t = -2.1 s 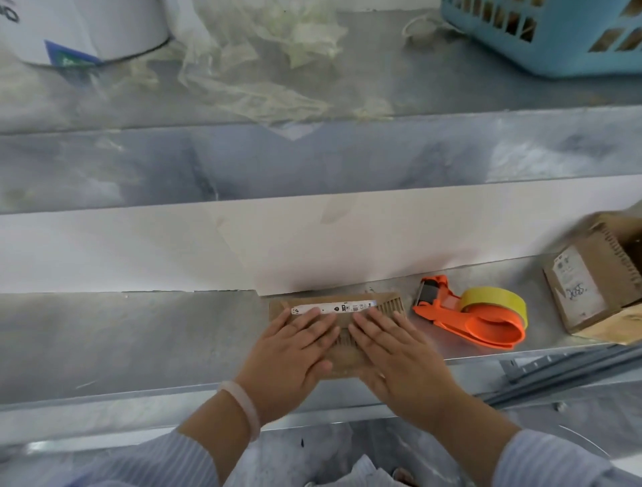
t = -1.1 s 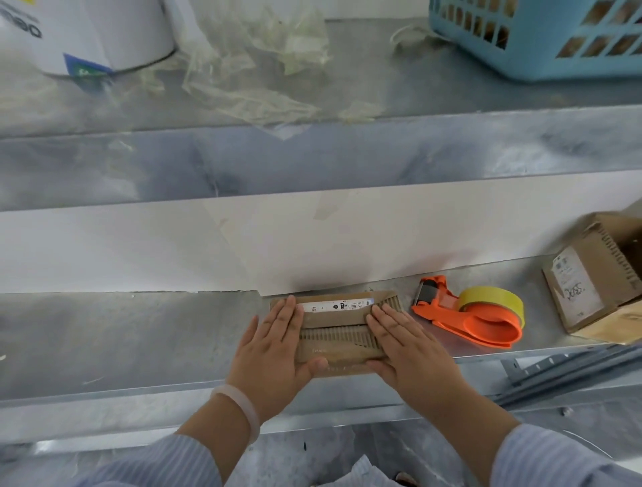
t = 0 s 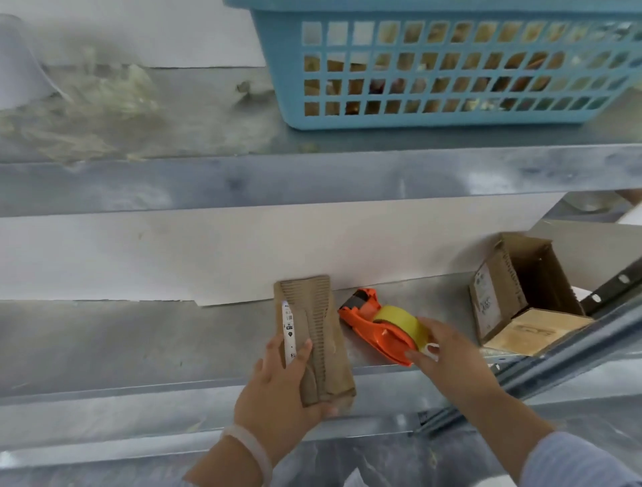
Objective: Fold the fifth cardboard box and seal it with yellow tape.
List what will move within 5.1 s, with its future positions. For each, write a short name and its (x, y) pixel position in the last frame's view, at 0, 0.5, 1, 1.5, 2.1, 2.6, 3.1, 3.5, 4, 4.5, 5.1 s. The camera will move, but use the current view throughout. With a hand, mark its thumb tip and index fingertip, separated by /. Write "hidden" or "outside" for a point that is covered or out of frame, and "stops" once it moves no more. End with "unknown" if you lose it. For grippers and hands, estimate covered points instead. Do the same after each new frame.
small cardboard box with a narrow white label: (314, 341) (320, 332) stops
orange tape dispenser with yellow tape: (384, 327) (406, 313) (406, 320) (388, 320) (402, 318) (400, 347) (406, 395) (468, 398) (442, 391) (428, 383) (422, 384)
left hand: (340, 399)/(309, 330) (396, 334)/(380, 316) (380, 317)/(394, 311) (360, 319)/(381, 313) (378, 329)/(390, 316) (339, 313)/(350, 324) (319, 365)/(330, 376) (262, 392)/(273, 395) (269, 392)/(274, 380) (271, 384)/(270, 365) (342, 374)/(334, 330)
right hand: (404, 353)/(412, 317) (422, 359)/(435, 316) (472, 340)/(470, 303) (413, 325)/(390, 331) (430, 301)/(412, 308) (453, 362)/(414, 326) (435, 413)/(419, 388) (510, 418)/(463, 380) (448, 404)/(431, 381) (429, 394)/(415, 371) (423, 393)/(409, 371)

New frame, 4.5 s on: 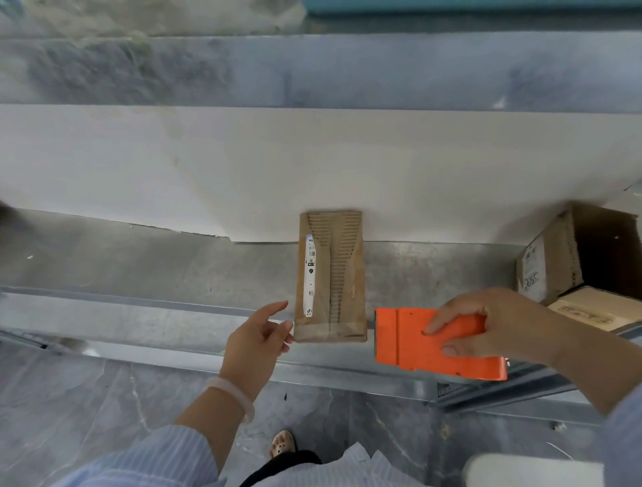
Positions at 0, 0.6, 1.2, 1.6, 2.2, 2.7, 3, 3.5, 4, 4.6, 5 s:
small cardboard box with a narrow white label: (331, 277) (335, 272) (315, 277) (316, 278) (318, 278) stops
orange tape dispenser with yellow tape: (439, 342) (433, 341) (429, 348) (449, 347) (405, 368) (379, 356) (375, 355) (440, 358) (443, 281) (425, 289) (425, 289)
left hand: (285, 320)/(286, 302) (353, 320)/(351, 278) (335, 337)/(345, 294) (334, 335)/(345, 292) (337, 320)/(346, 292) (335, 322)/(347, 292) (336, 321)/(348, 292) (335, 319)/(347, 291) (338, 318)/(347, 293) (347, 323)/(352, 290) (328, 303)/(338, 269)
right hand: (439, 353)/(427, 328) (433, 352)/(421, 327) (443, 362)/(426, 337) (463, 362)/(446, 337) (389, 370)/(383, 348) (363, 346)/(361, 336) (362, 346)/(364, 339) (445, 363)/(427, 334) (462, 317)/(429, 288) (416, 348)/(408, 317) (334, 307)/(348, 287)

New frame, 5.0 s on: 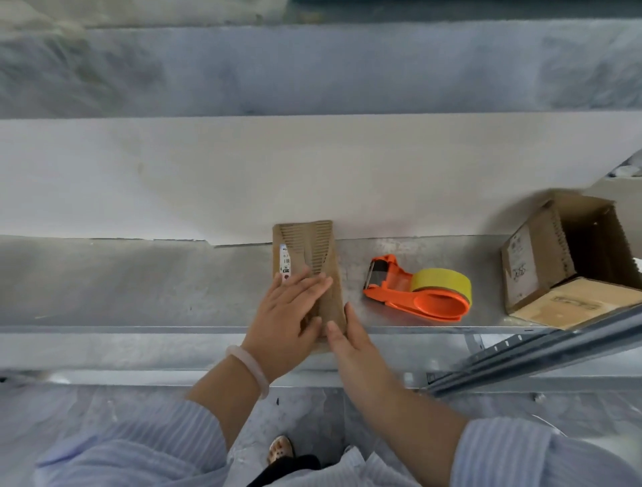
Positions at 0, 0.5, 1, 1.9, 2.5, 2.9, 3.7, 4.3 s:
small cardboard box with a narrow white label: (308, 281) (301, 287) (300, 292) (304, 299) (289, 339) (281, 298) (319, 293) (347, 312)
left hand: (322, 314)/(329, 276) (290, 313)/(269, 288) (295, 314)/(278, 277) (297, 364)/(308, 344) (255, 279)/(252, 265) (246, 310)/(243, 316) (306, 344)/(297, 299) (389, 319)/(388, 300)
right hand: (328, 318)/(340, 294) (335, 316)/(331, 295) (330, 315)/(342, 284) (343, 344)/(339, 304) (355, 317)/(342, 289) (314, 329)/(332, 269) (436, 310)/(461, 251) (427, 319)/(446, 274)

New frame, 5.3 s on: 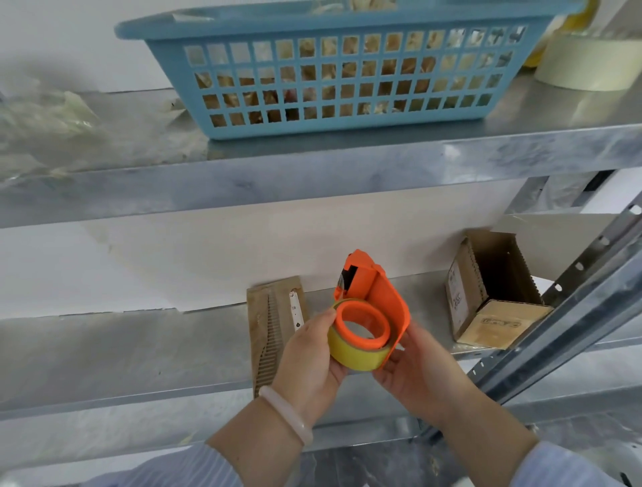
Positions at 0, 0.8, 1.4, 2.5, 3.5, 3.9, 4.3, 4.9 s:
small cardboard box with a narrow white label: (278, 331) (278, 331) (278, 331) (278, 331) (264, 339) (272, 332) (274, 328) (274, 326)
orange tape dispenser with yellow tape: (368, 314) (359, 318) (362, 346) (406, 385) (368, 384) (404, 391) (381, 403) (350, 408)
left hand: (333, 311)/(351, 314) (301, 275)/(336, 293) (313, 309)/(319, 316) (230, 399)/(236, 403) (302, 352)/(298, 318) (312, 357)/(314, 331) stops
right hand: (389, 311)/(368, 322) (394, 332)/(366, 288) (400, 365)/(364, 318) (415, 401)/(387, 366) (370, 396)/(348, 371) (412, 404)/(386, 374) (369, 406)/(352, 381) (330, 404)/(323, 384)

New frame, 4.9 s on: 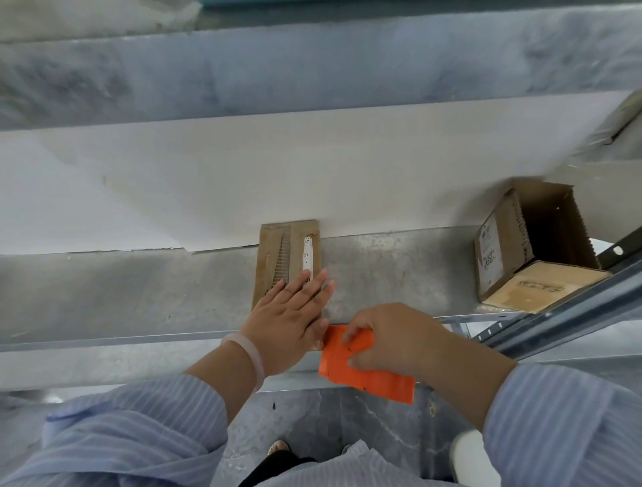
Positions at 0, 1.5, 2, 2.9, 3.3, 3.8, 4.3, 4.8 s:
small cardboard box with a narrow white label: (288, 278) (286, 271) (285, 283) (279, 282) (280, 282) (282, 283) (305, 302) (269, 303)
orange tape dispenser with yellow tape: (366, 365) (390, 282) (398, 284) stops
left hand: (326, 314)/(327, 285) (328, 315)/(322, 269) (276, 314)/(251, 291) (285, 336)/(288, 326) (261, 337)/(268, 319) (261, 343)/(274, 326) (288, 332)/(291, 301) (237, 281)/(221, 261)
right hand: (345, 361)/(338, 339) (392, 352)/(384, 312) (318, 323)/(323, 294) (303, 329)/(298, 317) (316, 329)/(305, 310) (318, 332)/(311, 298) (346, 319)/(338, 289) (316, 292)/(326, 262)

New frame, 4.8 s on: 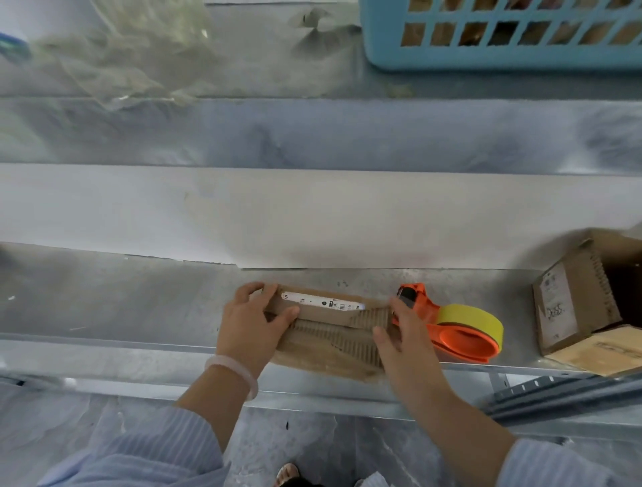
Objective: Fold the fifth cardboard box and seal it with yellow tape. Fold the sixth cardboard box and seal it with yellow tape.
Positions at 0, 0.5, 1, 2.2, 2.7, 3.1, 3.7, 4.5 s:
small cardboard box with a narrow white label: (326, 331) (319, 325) (271, 326) outside outside outside outside hidden
left hand: (292, 304)/(276, 281) (278, 316)/(269, 283) (226, 341)/(199, 299) outside outside outside outside (339, 451)/(381, 384)
right hand: (373, 326)/(384, 295) (359, 327)/(373, 287) (317, 318)/(319, 273) outside outside outside outside outside

